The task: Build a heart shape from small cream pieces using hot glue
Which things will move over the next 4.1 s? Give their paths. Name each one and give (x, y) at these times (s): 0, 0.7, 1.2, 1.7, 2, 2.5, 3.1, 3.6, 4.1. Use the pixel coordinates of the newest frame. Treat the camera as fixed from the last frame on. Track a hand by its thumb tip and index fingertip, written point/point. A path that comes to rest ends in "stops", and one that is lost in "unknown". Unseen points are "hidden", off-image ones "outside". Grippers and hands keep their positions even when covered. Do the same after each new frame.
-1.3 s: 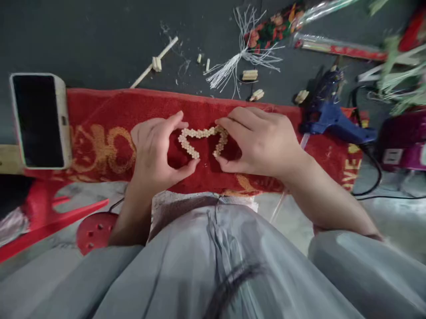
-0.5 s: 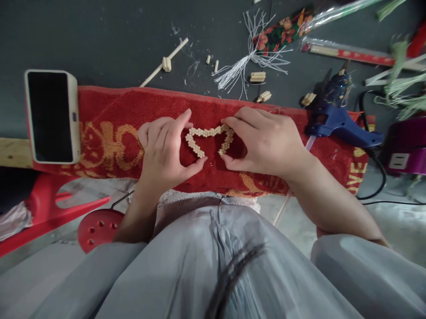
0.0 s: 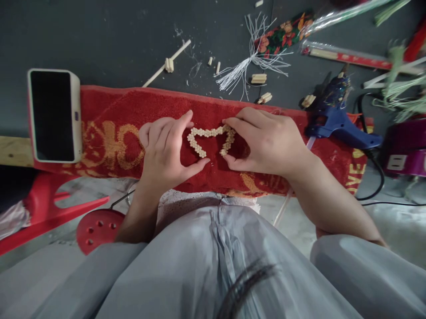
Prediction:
left hand: (208, 156)/(198, 108) (203, 154)/(198, 113) (206, 157)/(198, 113) (198, 156)/(204, 133) (193, 155)/(200, 136) (188, 151)/(205, 131) (182, 149)/(197, 127) (181, 149)/(195, 129) (183, 164)/(196, 154)
right hand: (226, 152)/(222, 125) (228, 150)/(221, 123) (226, 152)/(222, 120) (224, 154)/(221, 120) (225, 152)/(222, 121) (224, 155)/(222, 122) (227, 155)/(222, 122) (233, 148)/(226, 133) (239, 147)/(237, 137)

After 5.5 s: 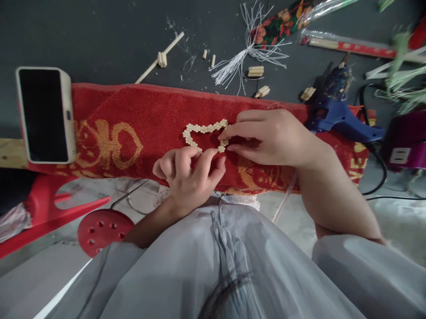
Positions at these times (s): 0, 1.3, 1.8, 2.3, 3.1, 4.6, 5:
left hand: (216, 157)/(214, 154) (215, 153)/(218, 150) (216, 154)/(220, 147) (215, 152)/(218, 149) stops
right hand: (232, 144)/(218, 144) (225, 151)/(220, 145) (248, 134)/(228, 127) (234, 141)/(227, 130) (235, 140)/(228, 129) (354, 130)/(350, 114) (338, 133)/(365, 105)

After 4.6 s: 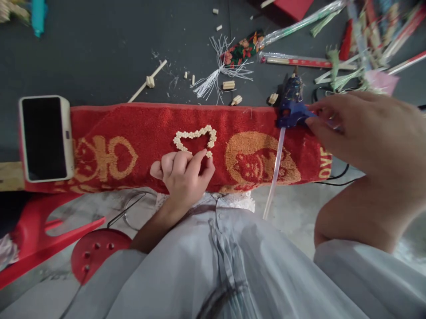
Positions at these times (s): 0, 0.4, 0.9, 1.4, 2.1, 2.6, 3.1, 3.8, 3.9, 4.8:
blue hot glue gun: (294, 110) (294, 110) (295, 111) (299, 124) (309, 153) (269, 165) (246, 177) (237, 183) (237, 183) (232, 181)
small cream stick bundle: (209, 153) (209, 151) (208, 151) (209, 150) (208, 151) (209, 151) (196, 167) (192, 175) stops
left hand: (203, 157)/(205, 155) (204, 156)/(205, 154) (205, 154)/(205, 153) (204, 155)/(205, 153) (204, 155)/(205, 152) (205, 155)/(206, 153) (192, 170)/(194, 164) (186, 177)/(192, 172) (186, 178)/(192, 172) (186, 176)/(189, 170)
right hand: (312, 124)/(309, 112) (303, 128)/(319, 105) (296, 125)/(305, 112) unknown

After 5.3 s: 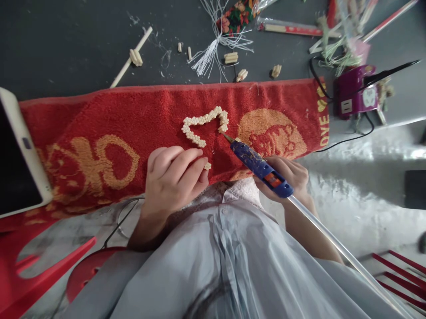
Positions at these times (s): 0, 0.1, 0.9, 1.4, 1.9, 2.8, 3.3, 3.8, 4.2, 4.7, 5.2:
blue hot glue gun: (260, 167) (259, 166) (257, 164) (300, 150) (308, 73) stops
small cream stick bundle: (208, 166) (208, 166) (207, 166) (209, 163) (220, 139) stops
left hand: (201, 169)/(206, 162) (201, 169)/(206, 162) (201, 170)/(206, 163) (203, 167)/(209, 162) (212, 146)/(219, 143) (214, 139)/(218, 136) (215, 138)/(217, 138) (214, 138)/(216, 137) (215, 137)/(217, 138) (216, 137)/(219, 138) (216, 136)/(220, 140)
right hand: (256, 171)/(256, 168) (255, 170)/(255, 168) (252, 170)/(253, 167) (280, 158)/(287, 148) (300, 95)/(317, 67) (227, 122)/(207, 110) (224, 122)/(209, 114) (222, 125)/(210, 118) (223, 126)/(208, 115) (226, 117)/(206, 113) (227, 114)/(208, 114)

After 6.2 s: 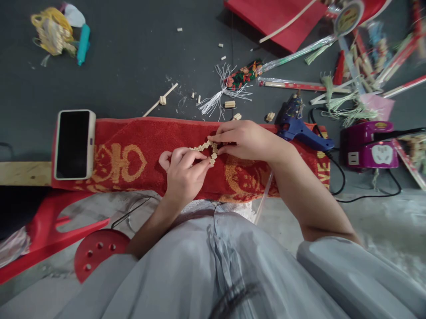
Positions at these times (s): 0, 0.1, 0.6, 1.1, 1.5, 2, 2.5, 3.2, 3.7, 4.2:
right hand: (218, 147)/(206, 144) (217, 147)/(206, 144) (218, 147)/(206, 144) (219, 149)/(205, 142) (215, 151)/(211, 156) (217, 150)/(211, 160) stops

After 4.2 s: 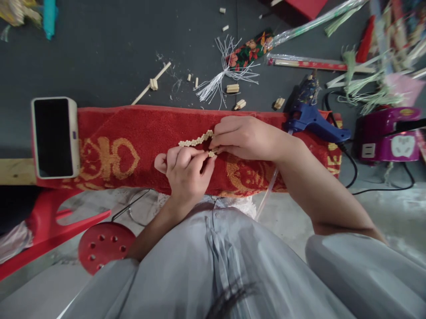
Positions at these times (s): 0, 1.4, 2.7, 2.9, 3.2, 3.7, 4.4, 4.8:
left hand: (209, 154)/(209, 157) (212, 153)/(210, 156) (200, 119)/(209, 126) (211, 112)/(218, 120) (214, 130)/(214, 132) (215, 125)/(211, 132) (213, 132)/(211, 133) (212, 132)/(214, 135)
right hand: (217, 144)/(214, 154) (215, 142)/(213, 153) (208, 154)/(228, 152) (203, 156)/(224, 152) (209, 155)/(221, 157) (217, 155)/(219, 155) (211, 157)/(216, 148) (219, 160)/(215, 145)

